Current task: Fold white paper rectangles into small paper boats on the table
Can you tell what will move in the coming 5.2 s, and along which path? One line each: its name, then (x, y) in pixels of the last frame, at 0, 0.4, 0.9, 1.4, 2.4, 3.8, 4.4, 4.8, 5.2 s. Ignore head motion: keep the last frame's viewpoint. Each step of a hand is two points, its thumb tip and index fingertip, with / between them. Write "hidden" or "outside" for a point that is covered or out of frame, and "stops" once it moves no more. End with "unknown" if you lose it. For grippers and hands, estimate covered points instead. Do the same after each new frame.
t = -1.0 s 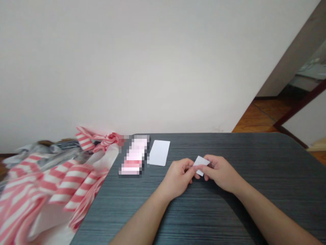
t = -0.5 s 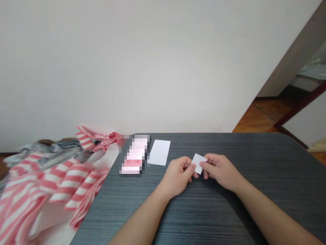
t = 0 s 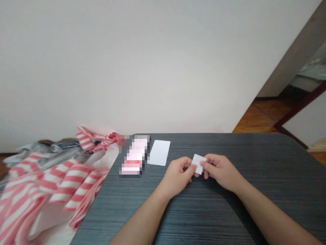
left hand: (197, 166)/(197, 171) (198, 166)/(197, 176) (195, 164)/(195, 175) (194, 163)/(194, 171) (194, 163)/(194, 172) (197, 164)/(196, 170) (193, 160)/(194, 168) (192, 160)/(193, 167) (194, 163)/(193, 165)
right hand: (200, 163)/(203, 171) (197, 165)/(201, 172) (201, 160)/(206, 168) (203, 158)/(209, 166) (199, 165)/(202, 172) (200, 164)/(199, 168) (202, 167)/(195, 168) (201, 168)/(195, 167) (201, 166)/(198, 170)

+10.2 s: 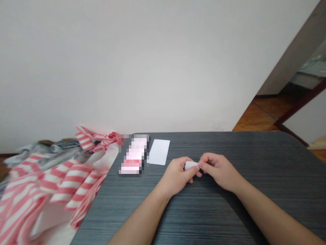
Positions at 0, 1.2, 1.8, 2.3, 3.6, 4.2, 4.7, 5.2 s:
folded white paper: (192, 165) (195, 161) (197, 159) (195, 165) (197, 165) (197, 167) stops
left hand: (199, 167)/(198, 171) (198, 166)/(196, 173) (197, 166)/(196, 174) (197, 165)/(198, 171) (200, 167)/(200, 165) (198, 166)/(192, 168) (196, 164)/(192, 168) (197, 165)/(195, 172)
right hand: (200, 165)/(203, 170) (203, 161)/(206, 166) (204, 158)/(209, 164) (201, 163)/(204, 169) (199, 163)/(197, 166) (200, 162)/(202, 166) stops

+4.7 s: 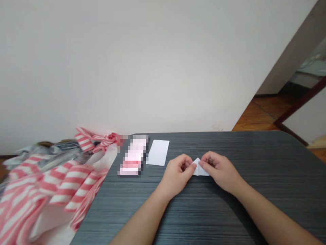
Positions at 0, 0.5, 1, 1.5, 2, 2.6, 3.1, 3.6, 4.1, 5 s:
left hand: (196, 164)/(193, 169) (197, 165)/(196, 172) (198, 167)/(195, 175) (196, 164)/(193, 169) (195, 164)/(193, 167) (196, 163)/(196, 171) (193, 161)/(196, 169) (195, 163)/(195, 171) stops
right hand: (200, 162)/(203, 167) (199, 164)/(202, 169) (199, 163)/(200, 169) (200, 165)/(201, 170) (201, 166)/(203, 171) (202, 164)/(206, 172) (202, 163)/(207, 171) (200, 168)/(203, 175) (200, 174)/(199, 165) (202, 166)/(203, 171)

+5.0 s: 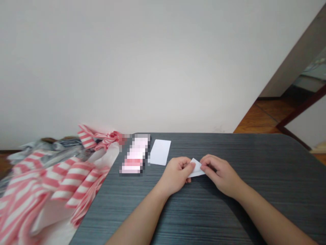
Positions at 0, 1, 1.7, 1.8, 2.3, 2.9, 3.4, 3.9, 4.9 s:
right hand: (202, 167)/(203, 172) (202, 163)/(201, 164) (198, 169)/(201, 175) (198, 169)/(201, 175) (199, 168)/(201, 175) (199, 168)/(202, 175) (198, 168)/(202, 176) (200, 164)/(205, 173) (200, 164)/(204, 173)

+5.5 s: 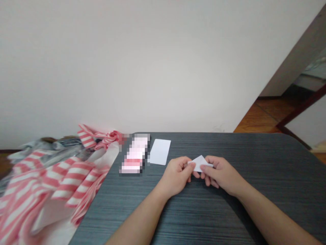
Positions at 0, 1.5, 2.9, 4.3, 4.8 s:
folded white paper: (200, 163) (199, 153) (199, 164) (197, 162) (197, 162)
left hand: (196, 164)/(196, 174) (192, 158)/(192, 161) (198, 165)/(200, 169) stops
right hand: (199, 167)/(202, 174) (208, 158)/(207, 164) (203, 165)/(200, 164) (204, 165)/(204, 166) (203, 165)/(206, 172)

